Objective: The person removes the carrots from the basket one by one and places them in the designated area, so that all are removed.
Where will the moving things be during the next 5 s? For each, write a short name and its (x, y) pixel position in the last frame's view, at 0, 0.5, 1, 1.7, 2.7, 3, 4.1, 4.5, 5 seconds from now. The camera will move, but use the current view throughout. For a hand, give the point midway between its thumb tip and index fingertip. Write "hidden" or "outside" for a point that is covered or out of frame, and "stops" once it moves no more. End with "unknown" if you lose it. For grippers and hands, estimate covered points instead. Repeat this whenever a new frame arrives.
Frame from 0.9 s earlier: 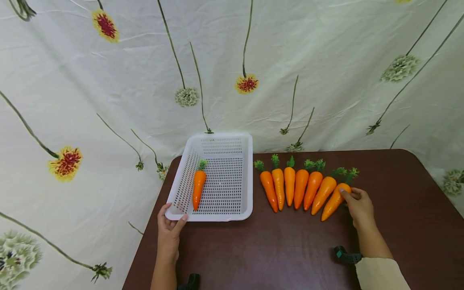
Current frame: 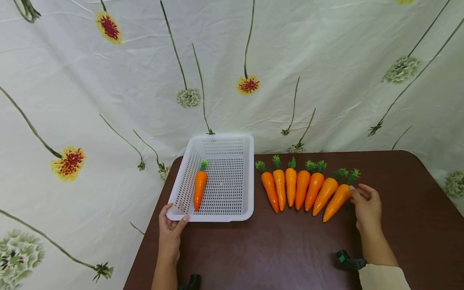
right hand: (345, 184) (333, 178) (314, 177) (289, 179) (252, 186) (244, 187) (215, 192) (206, 195) (197, 196)

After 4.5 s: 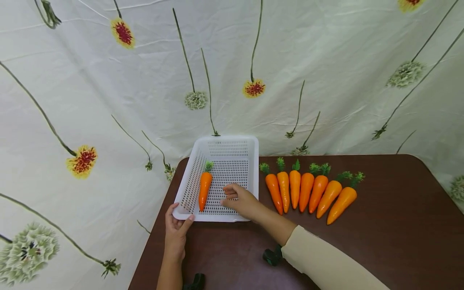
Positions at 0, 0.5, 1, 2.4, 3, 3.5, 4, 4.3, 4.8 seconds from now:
right hand: (212, 194) (203, 196) (195, 196) (185, 204) (186, 206) (189, 203) (192, 201) (192, 199) (194, 191)

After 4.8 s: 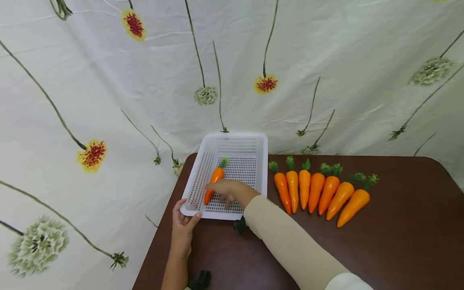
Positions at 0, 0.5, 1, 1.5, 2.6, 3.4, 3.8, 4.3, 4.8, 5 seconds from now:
right hand: (201, 187) (204, 174) (208, 168) (208, 169) (205, 178) (204, 181) (202, 181) (201, 178) (202, 172) (201, 170)

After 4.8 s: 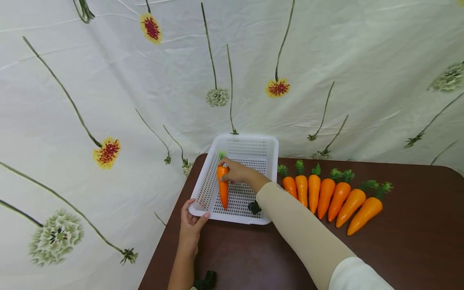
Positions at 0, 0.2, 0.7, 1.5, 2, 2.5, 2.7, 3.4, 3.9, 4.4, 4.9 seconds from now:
deep orange toy carrot: (223, 184) (223, 182) (224, 176) (231, 170) (236, 168) (252, 165) (256, 164) (277, 162) (298, 163) (320, 169) (341, 179)
right hand: (211, 172) (210, 170) (210, 164) (217, 157) (225, 154) (241, 150) (246, 149) (267, 146) (289, 146) (313, 152) (336, 162)

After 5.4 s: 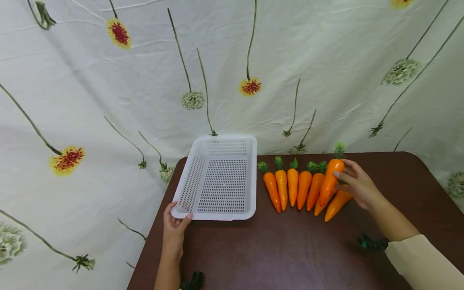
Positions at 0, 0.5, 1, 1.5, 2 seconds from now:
deep orange toy carrot: (331, 180) (344, 194) (349, 202) (351, 206) (350, 208)
right hand: (327, 166) (341, 181) (350, 191) (352, 197) (351, 199)

